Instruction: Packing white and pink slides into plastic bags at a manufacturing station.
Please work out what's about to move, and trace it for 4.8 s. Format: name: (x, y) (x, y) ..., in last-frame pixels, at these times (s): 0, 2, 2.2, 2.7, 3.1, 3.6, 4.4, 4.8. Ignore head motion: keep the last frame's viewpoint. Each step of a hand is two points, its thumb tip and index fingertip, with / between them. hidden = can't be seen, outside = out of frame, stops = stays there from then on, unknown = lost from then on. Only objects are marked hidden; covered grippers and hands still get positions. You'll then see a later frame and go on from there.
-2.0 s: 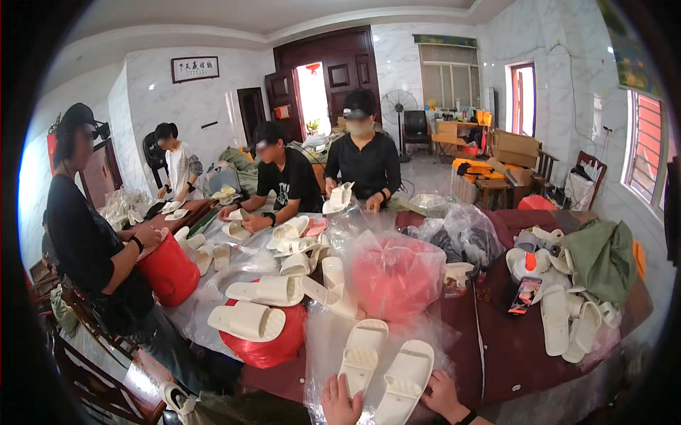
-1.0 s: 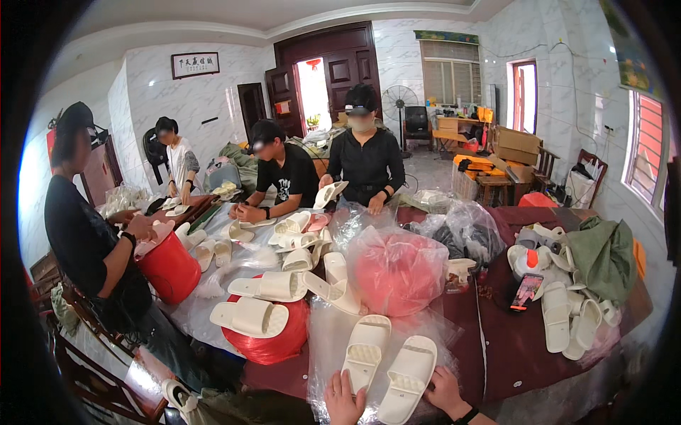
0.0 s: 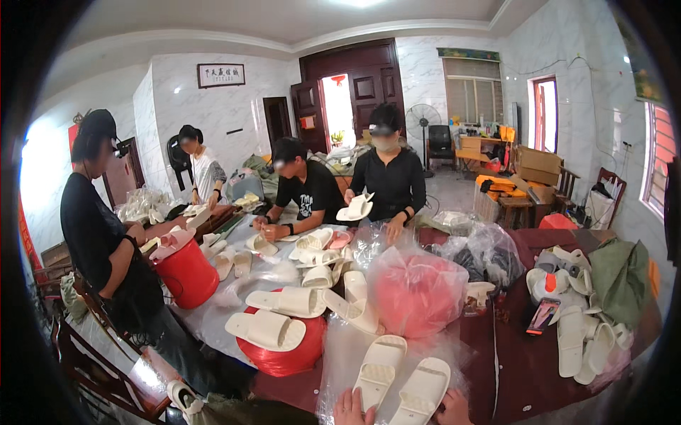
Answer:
left hand: (373, 409)/(355, 389) (375, 402)/(372, 392) (373, 401)/(374, 393) (374, 404)/(375, 397) (373, 403)/(371, 390) (368, 395)/(360, 386) (386, 400)/(359, 383) (396, 414)/(368, 398)
right hand: (434, 403)/(437, 393) (432, 404)/(437, 393) (430, 402)/(435, 392) (429, 407)/(436, 396) (429, 405)/(436, 396) (431, 405)/(437, 393) (424, 402)/(429, 387) (438, 380)/(443, 361)

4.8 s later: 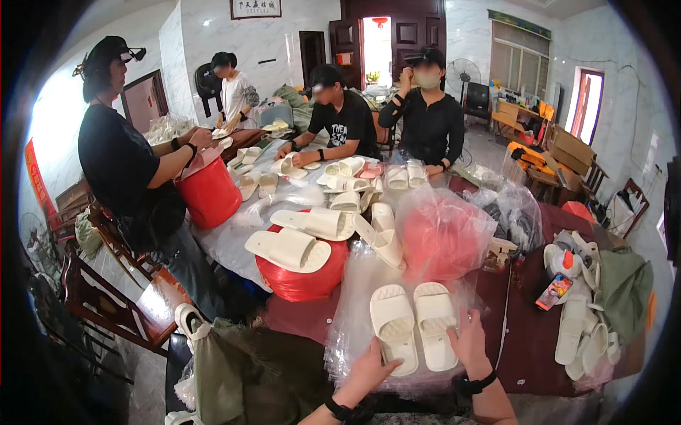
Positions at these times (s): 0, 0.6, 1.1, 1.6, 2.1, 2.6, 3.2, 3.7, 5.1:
right hand: (448, 333)/(457, 314) (406, 341)/(427, 328) (404, 328)/(416, 332) (408, 332)/(417, 326) (409, 334)/(418, 329) (410, 347)/(418, 329) (412, 347)/(419, 332) (412, 348)/(419, 333) (455, 415)/outside

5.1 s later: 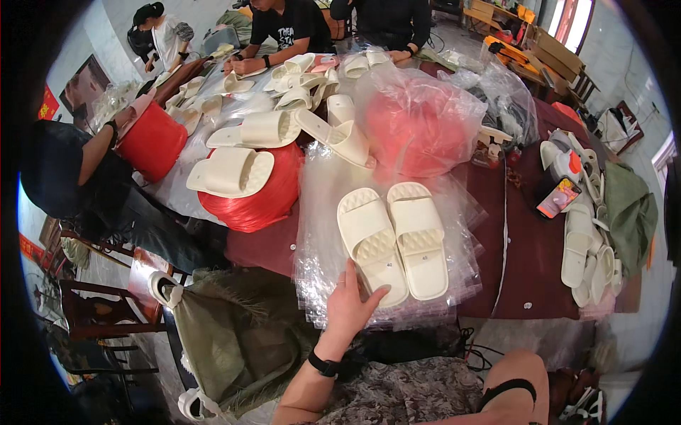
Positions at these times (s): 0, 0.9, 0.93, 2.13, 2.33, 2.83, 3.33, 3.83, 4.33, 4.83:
pair of white slides: (394, 242) (394, 242) (394, 242) (459, 253) (491, 280) (411, 354) (424, 315) (410, 279) (386, 235) (376, 244)
clear plastic bag: hidden hidden hidden (372, 250) (372, 250) (390, 243) (389, 245) (393, 247) (391, 253) (380, 256)
left hand: (387, 291)/(348, 262) (384, 292)/(346, 261) (386, 291)/(349, 260) (385, 302)/(382, 273) (388, 300)/(391, 273) (402, 274)/(403, 259) (382, 267)/(385, 258) (414, 285)/(418, 269) (421, 342)/(437, 320) (349, 299)/(323, 278)
right hand: outside (517, 144)/(500, 137) (520, 147)/(503, 139) (470, 249)/(471, 265) (498, 279)/(491, 272) (433, 355)/(421, 345) (432, 326)/(445, 324) (409, 285)/(421, 288) (385, 242)/(389, 234) (458, 336)/(443, 327)

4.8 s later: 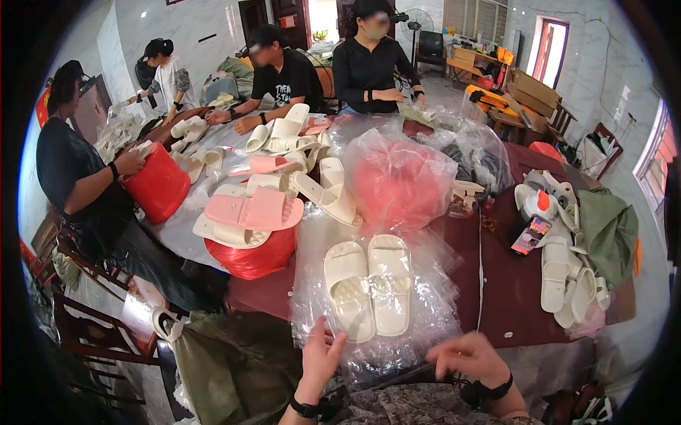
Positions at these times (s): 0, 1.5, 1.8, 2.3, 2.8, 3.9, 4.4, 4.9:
pair of white slides: (369, 289) (232, 332) (218, 361) (263, 362) hidden hidden hidden hidden
pair of pink slides: (254, 205) (254, 205) (254, 205) (254, 205) (254, 205) (263, 161) (308, 163) (382, 280)
clear plastic bag: (372, 300) (241, 345) (231, 371) (265, 366) hidden hidden hidden hidden
left hand: (345, 336)/(322, 319) (254, 383)/(238, 370) (238, 391)/(224, 388) (254, 369)/(242, 359) (313, 395)/(307, 396) (259, 161)/(257, 156) (250, 192)/(280, 155) (419, 290)/(421, 267)
right hand: (442, 361)/(429, 355) (408, 315)/(411, 294) (408, 314)/(411, 291) (408, 315)/(413, 293) (413, 312)/(419, 291) (400, 316)/(406, 297) (402, 316)/(408, 296) (429, 295)/(426, 280)

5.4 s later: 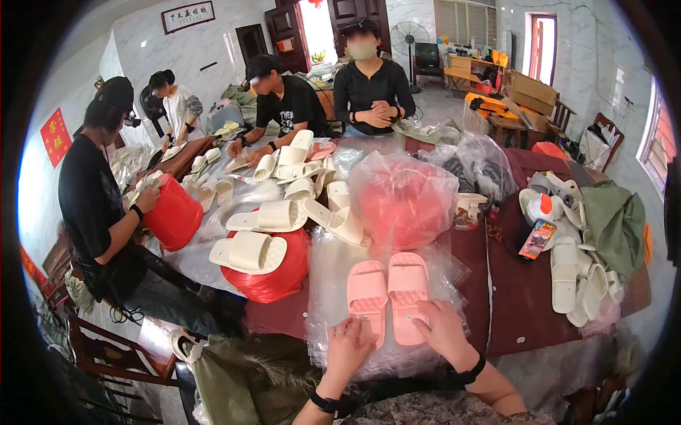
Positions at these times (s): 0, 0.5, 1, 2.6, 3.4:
pair of pink slides: (388, 301) (392, 296) (440, 332) (426, 360) (423, 354)
left hand: (373, 340)/(361, 318) (385, 355)/(369, 326) (390, 359)/(388, 330) (390, 355)/(384, 318) (375, 336)/(382, 315)
right hand: (416, 323)/(420, 298) (389, 292)/(400, 297) (457, 327)/(458, 327) (436, 357)/(446, 358) (431, 360)/(427, 338)

